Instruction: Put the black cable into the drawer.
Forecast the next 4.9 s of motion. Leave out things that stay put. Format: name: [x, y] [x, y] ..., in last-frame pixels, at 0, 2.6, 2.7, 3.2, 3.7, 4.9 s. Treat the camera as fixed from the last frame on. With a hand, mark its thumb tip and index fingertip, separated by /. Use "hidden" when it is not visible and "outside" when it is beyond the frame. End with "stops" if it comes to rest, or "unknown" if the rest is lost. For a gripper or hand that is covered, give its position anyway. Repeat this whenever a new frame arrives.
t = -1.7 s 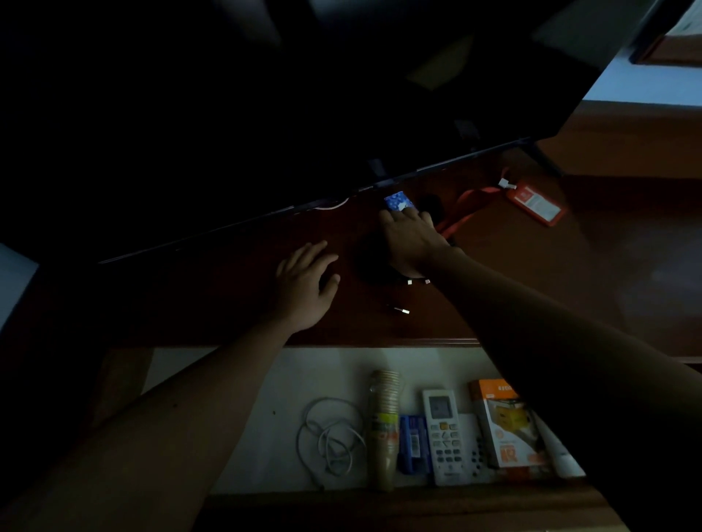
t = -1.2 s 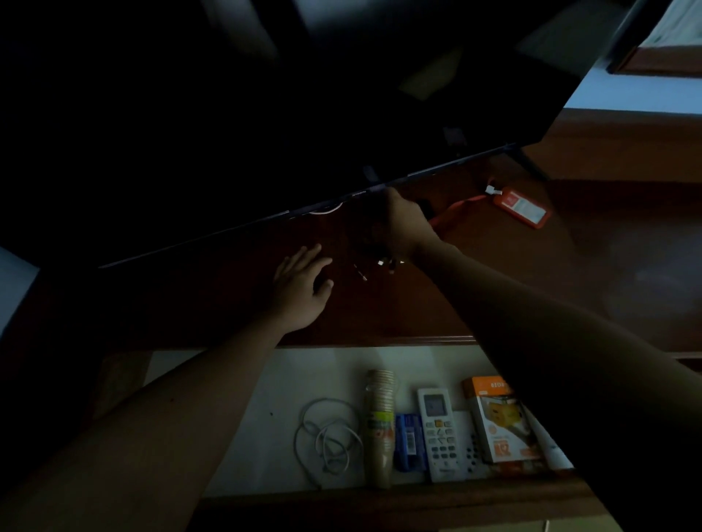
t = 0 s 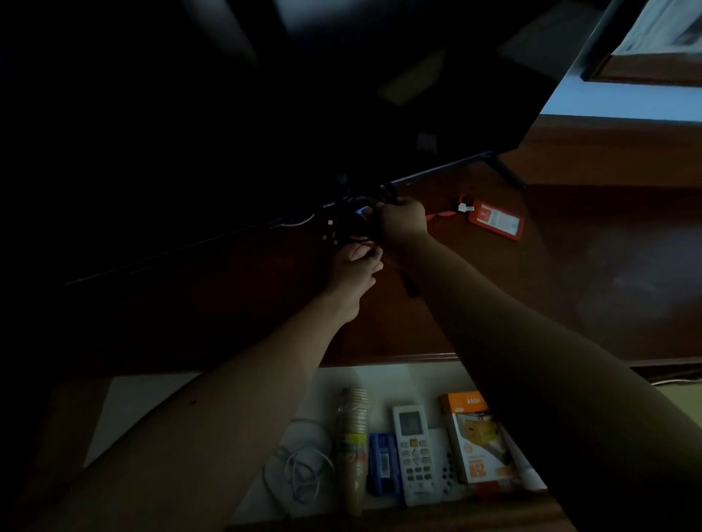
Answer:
coiled black cable: [360, 219] [420, 217] [413, 222] [363, 282] [291, 393] [294, 468]
red lanyard with card: [496, 220] [486, 235] [482, 234] [466, 244] stops
left hand: [379, 252]/[377, 238] [382, 240]/[363, 227] [377, 246]/[345, 224] [334, 245]/[337, 246] [245, 314]/[249, 301] [245, 318]/[246, 301]
right hand: [376, 211]/[373, 209] [443, 212]/[436, 215] [433, 210]/[424, 210] [369, 253]/[366, 254] [293, 365]/[291, 370] [295, 446]/[308, 408]

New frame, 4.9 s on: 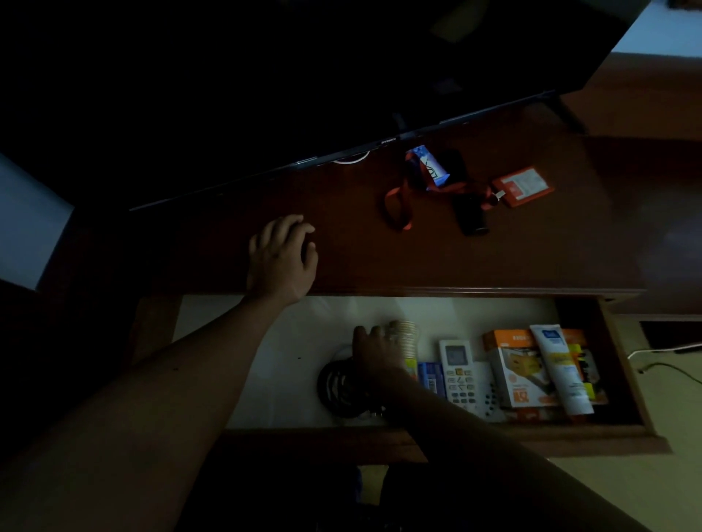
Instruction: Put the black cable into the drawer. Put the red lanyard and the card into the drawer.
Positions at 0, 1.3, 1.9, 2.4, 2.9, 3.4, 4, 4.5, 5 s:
red lanyard with card: [523, 186] [523, 186] [523, 186] [515, 183] [505, 196] [523, 184] [457, 219] [428, 277] [397, 278]
left hand: [309, 247]/[308, 232] [311, 247]/[310, 233] [359, 241]/[367, 225] [495, 191]/[505, 175] [495, 205]/[485, 186] [512, 157]/[508, 164] [450, 236]/[455, 260] [425, 247]/[421, 249] [361, 314]/[361, 332]
right hand: [352, 367]/[361, 336] [367, 330]/[372, 335] [449, 231]/[449, 242] [521, 186]/[531, 162] [530, 213]/[511, 171] [538, 189]/[536, 179] [481, 210]/[457, 201] [437, 263]/[431, 244] [416, 267]/[398, 262]

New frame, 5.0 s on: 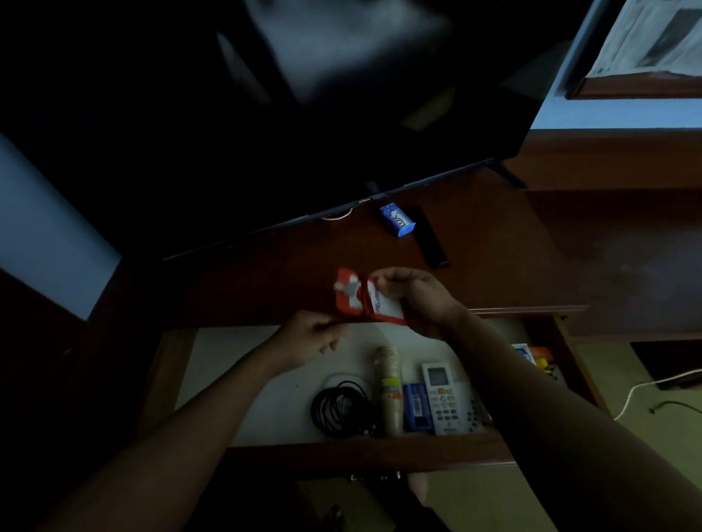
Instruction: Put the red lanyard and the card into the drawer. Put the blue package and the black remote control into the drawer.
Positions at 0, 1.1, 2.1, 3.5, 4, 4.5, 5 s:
red lanyard with card: [370, 297] [317, 339] [288, 413] stops
blue Lux soap package: [397, 219] [397, 219] [397, 219] [397, 219] [398, 209] [385, 233] [308, 292]
black remote control: [428, 237] [428, 237] [428, 237] [426, 221] [427, 227] [417, 242] [342, 302]
left hand: [342, 327]/[343, 341] [300, 353]/[304, 349] [254, 402]/[260, 388] [392, 228]/[388, 216] [416, 212]/[374, 206] [399, 242]/[373, 217] [321, 306]/[301, 269]
right hand: [382, 285]/[368, 283] [326, 328]/[323, 332] [307, 401]/[312, 409] [427, 238]/[442, 227] [424, 242]/[439, 228] [415, 259]/[426, 252] [333, 317]/[352, 306]

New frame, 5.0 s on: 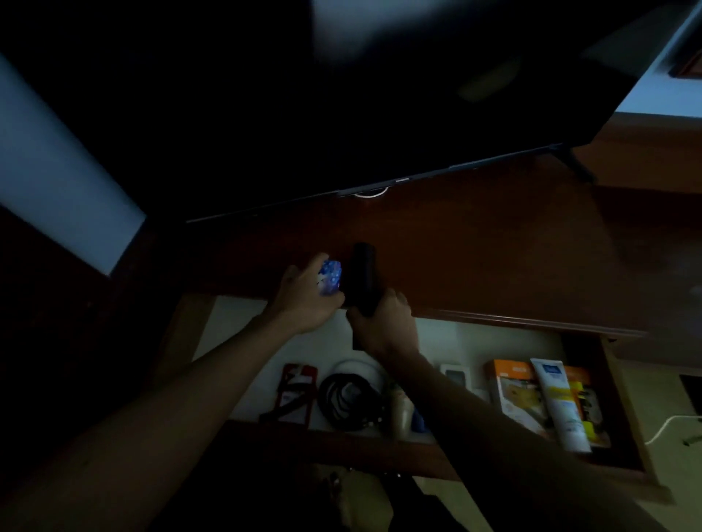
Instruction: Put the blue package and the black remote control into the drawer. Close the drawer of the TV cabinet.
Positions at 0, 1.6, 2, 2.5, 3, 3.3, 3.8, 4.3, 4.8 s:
blue Lux soap package: [328, 276] [232, 369] [239, 376] [240, 385] [239, 390] stops
black remote control: [363, 292] [259, 364] [260, 371] [262, 370] [271, 352] stops
wooden drawer with white bottom: [389, 386] [389, 386] [389, 386] [389, 386] [389, 386] [389, 386] [385, 383] [388, 378] [389, 349]
left hand: [340, 293]/[324, 250] [232, 386]/[232, 341] [241, 391]/[243, 349] [235, 399]/[240, 365] [336, 340]/[334, 308] [401, 422]/[396, 368] [392, 478]/[410, 403] [388, 452]/[407, 381] [395, 380]/[398, 307]
right hand: [351, 307]/[374, 297] [255, 363]/[272, 342] [263, 364]/[272, 333] [270, 376]/[278, 338] [372, 355]/[380, 323] [428, 405]/[435, 373] [464, 479]/[446, 417] [458, 462]/[445, 396] [454, 394]/[471, 323]

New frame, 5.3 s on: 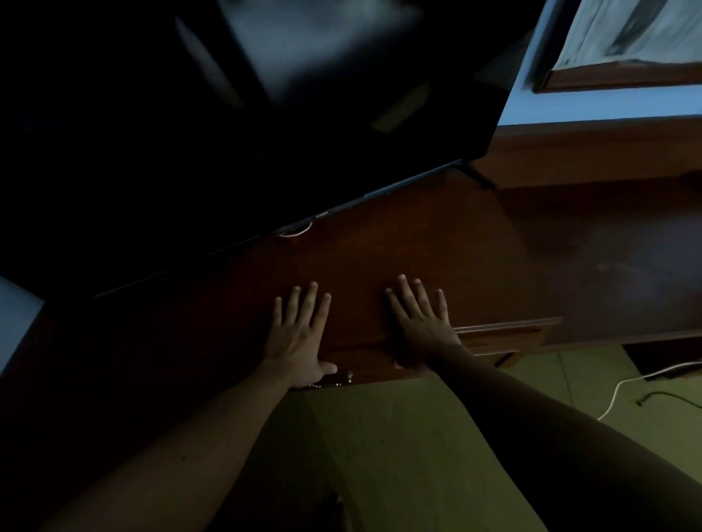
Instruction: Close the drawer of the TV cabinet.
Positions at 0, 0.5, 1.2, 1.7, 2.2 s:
left hand: [339, 365]/[324, 289] [336, 360]/[321, 292] [335, 350]/[320, 293] stops
right hand: [392, 365]/[393, 286] [388, 361]/[389, 287] [386, 347]/[388, 286] stops

